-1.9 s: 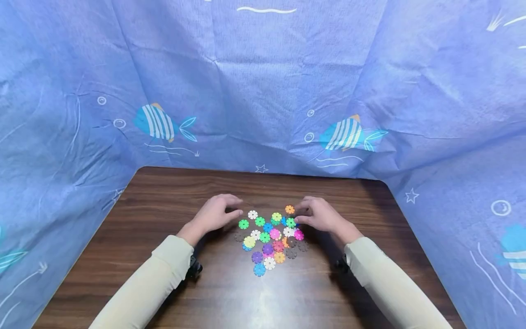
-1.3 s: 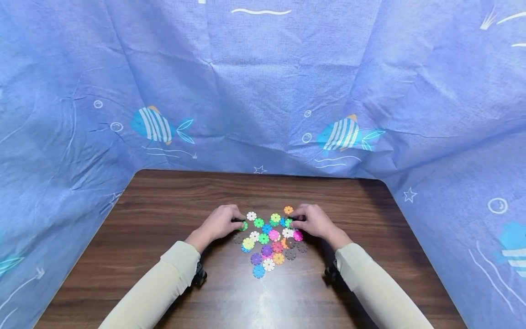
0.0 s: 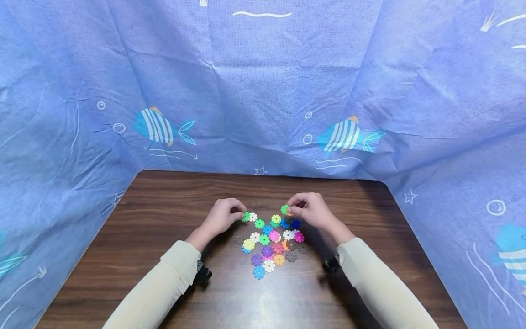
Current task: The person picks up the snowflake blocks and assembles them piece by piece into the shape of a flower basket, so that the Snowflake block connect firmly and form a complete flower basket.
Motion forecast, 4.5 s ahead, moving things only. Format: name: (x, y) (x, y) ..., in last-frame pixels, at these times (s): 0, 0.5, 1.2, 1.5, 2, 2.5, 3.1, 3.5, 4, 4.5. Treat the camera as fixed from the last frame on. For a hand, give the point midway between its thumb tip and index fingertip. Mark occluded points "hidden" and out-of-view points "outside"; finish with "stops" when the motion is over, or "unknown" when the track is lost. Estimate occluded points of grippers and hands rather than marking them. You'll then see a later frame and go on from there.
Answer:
light green snowflake block: (246, 217) (259, 205) (264, 209) (264, 208) (262, 205) (255, 200) (257, 201) (259, 202) (260, 205) (263, 207)
light green snowflake block: (285, 209) (276, 202) (271, 209) (270, 208) (268, 205) (261, 198) (263, 199) (264, 201) (266, 203) (268, 207)
yellow snowflake block: (276, 219) (276, 219) (276, 219) (276, 219) (276, 219) (274, 217) (275, 203) stops
left hand: (245, 214) (256, 204) (262, 209) (262, 209) (259, 205) (252, 199) (252, 200) (254, 202) (257, 203) (260, 206)
right hand: (288, 210) (280, 203) (276, 208) (274, 208) (278, 205) (274, 218) (278, 205) (280, 200) (277, 202) (277, 205)

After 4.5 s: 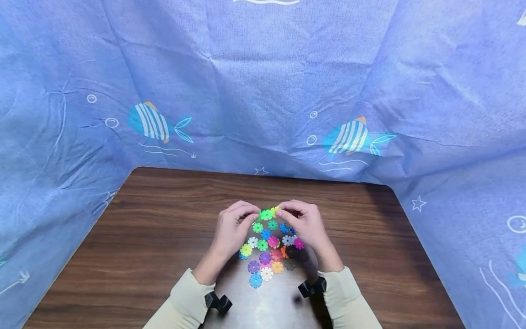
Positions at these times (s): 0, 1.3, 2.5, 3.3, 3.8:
light green snowflake block: (268, 214) (264, 204) (267, 209) (249, 207) (250, 208)
yellow snowflake block: (275, 210) (273, 212) (271, 215) (257, 206) (257, 207)
right hand: (277, 212) (274, 215) (270, 217) (292, 212) (289, 211)

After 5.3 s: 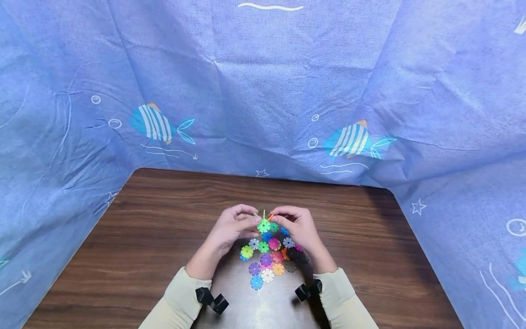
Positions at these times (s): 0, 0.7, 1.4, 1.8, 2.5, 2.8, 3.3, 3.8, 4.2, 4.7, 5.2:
light green snowflake block: (264, 226) (257, 218) (259, 215) (260, 216) (261, 219) (263, 221) (264, 223) (269, 226) (265, 223) (267, 221) (263, 219)
yellow snowflake block: (264, 215) (253, 209) (253, 207) (253, 209) (256, 209) (258, 212) (258, 214) (260, 220) (257, 215) hidden hidden
orange snowflake block: (270, 217) (261, 208) (260, 205) (261, 206) (263, 209) (265, 211) (264, 212) (265, 216) (262, 213) (260, 214) (256, 211)
dark green snowflake block: (274, 228) (274, 228) (273, 228) (272, 223) (271, 214) (271, 216) (270, 216) (272, 217) (270, 215) (268, 211) (264, 210)
brown snowflake block: hidden hidden hidden hidden hidden hidden hidden hidden hidden (292, 220) (276, 209)
right hand: (272, 218) (271, 215) (271, 230) (273, 223) (275, 213) (274, 216) (272, 216) (275, 216) (287, 220) (289, 228) (280, 209)

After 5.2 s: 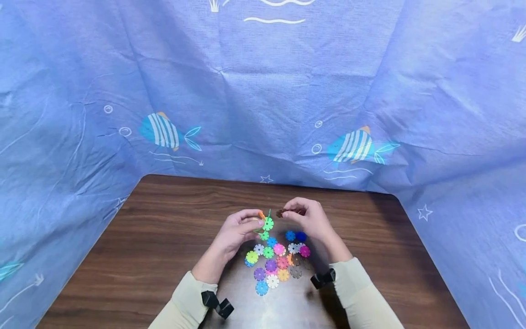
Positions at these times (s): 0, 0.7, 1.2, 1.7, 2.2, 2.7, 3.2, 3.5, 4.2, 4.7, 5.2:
yellow snowflake block: hidden hidden hidden (256, 219) (254, 220) (257, 226) (260, 232) (255, 226) stops
dark green snowflake block: (269, 214) (267, 212) (269, 213) (268, 213) (266, 216) (267, 219) (262, 218) (258, 213) (257, 213) (252, 210) (254, 210)
brown snowflake block: (280, 213) (274, 217) (274, 217) (273, 219) (271, 220) (275, 220) (270, 215) (265, 210) (264, 210) stops
blue snowflake block: (290, 236) (290, 236) (290, 236) (290, 236) (290, 236) (290, 236) (290, 236) (290, 235) (284, 228) (273, 215) (271, 216)
right hand: (284, 214) (280, 216) (278, 217) (276, 218) (272, 221) (276, 218) (280, 219) (290, 230) (286, 228) (278, 216) (276, 218)

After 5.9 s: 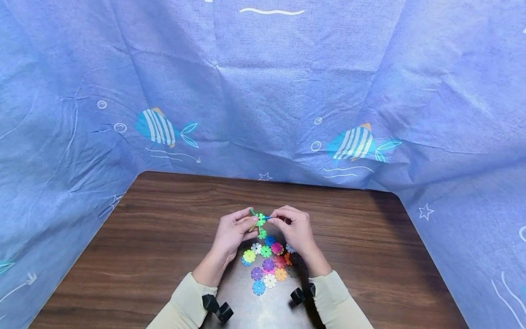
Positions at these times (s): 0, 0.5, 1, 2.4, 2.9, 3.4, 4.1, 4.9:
light green snowflake block: hidden (268, 233) (260, 225) (262, 221) (265, 223) (264, 222) (266, 223) (260, 222)
brown snowflake block: (258, 212) (258, 215) (247, 209) (248, 206) (250, 208) (249, 207) (252, 208) (253, 204)
blue snowflake block: (269, 218) (271, 219) (260, 208) (261, 205) (263, 208) stops
pink snowflake block: (277, 249) (277, 249) (276, 250) (268, 213) (269, 213) (269, 213) (268, 214) (265, 216)
right hand: (270, 220) (273, 219) (273, 238) (272, 214) (272, 215) (273, 214) (271, 217) (267, 220)

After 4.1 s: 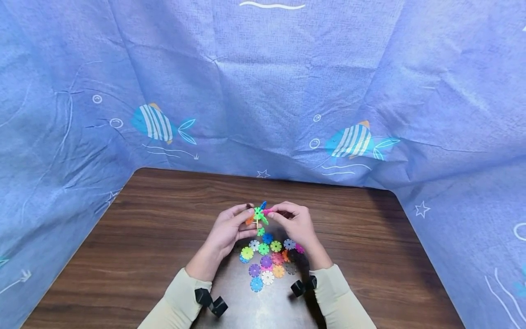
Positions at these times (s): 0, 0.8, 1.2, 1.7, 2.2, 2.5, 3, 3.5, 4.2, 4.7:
light green snowflake block: (259, 213) (256, 210) (251, 211) (253, 210) (255, 210) (258, 212) (260, 212) (262, 213) (260, 214) (241, 204)
light green snowflake block: (265, 220) (258, 219) (250, 219) hidden hidden hidden hidden hidden hidden hidden
yellow snowflake block: (257, 223) (250, 219) (243, 218) hidden hidden hidden (249, 211) (251, 213) (249, 213) hidden
orange snowflake block: (249, 220) hidden hidden (242, 209) (244, 208) (248, 207) (251, 203) (254, 206) (252, 207) (234, 198)
dark green snowflake block: hidden (246, 205) (243, 206) (247, 204) (251, 203) (256, 203) (259, 203) (261, 203) (259, 204) (241, 194)
brown snowflake block: (250, 206) (251, 202) (249, 204) (255, 202) (257, 203) (262, 206) (265, 206) (269, 207) (267, 208) (247, 198)
blue snowflake block: (264, 206) (264, 205) (259, 209) (262, 211) (263, 214) (265, 217) (267, 217) (269, 220) (267, 222) (248, 210)
pink snowflake block: (267, 212) (264, 214) (257, 217) (256, 219) (257, 221) (258, 221) (259, 221) (262, 224) (259, 225) (242, 215)
dark blue snowflake block: hidden hidden (298, 233) (297, 231) (287, 218) (277, 212) (271, 211) (270, 213) (268, 214) (250, 204)
left hand: (252, 209) (251, 208) (247, 205) (249, 206) (250, 208) (253, 211) (253, 208) (255, 209) (254, 209) (235, 201)
right hand: (269, 215) (265, 217) (289, 223) (298, 232) (288, 220) (279, 212) (275, 212) (272, 214) (268, 216) (266, 229)

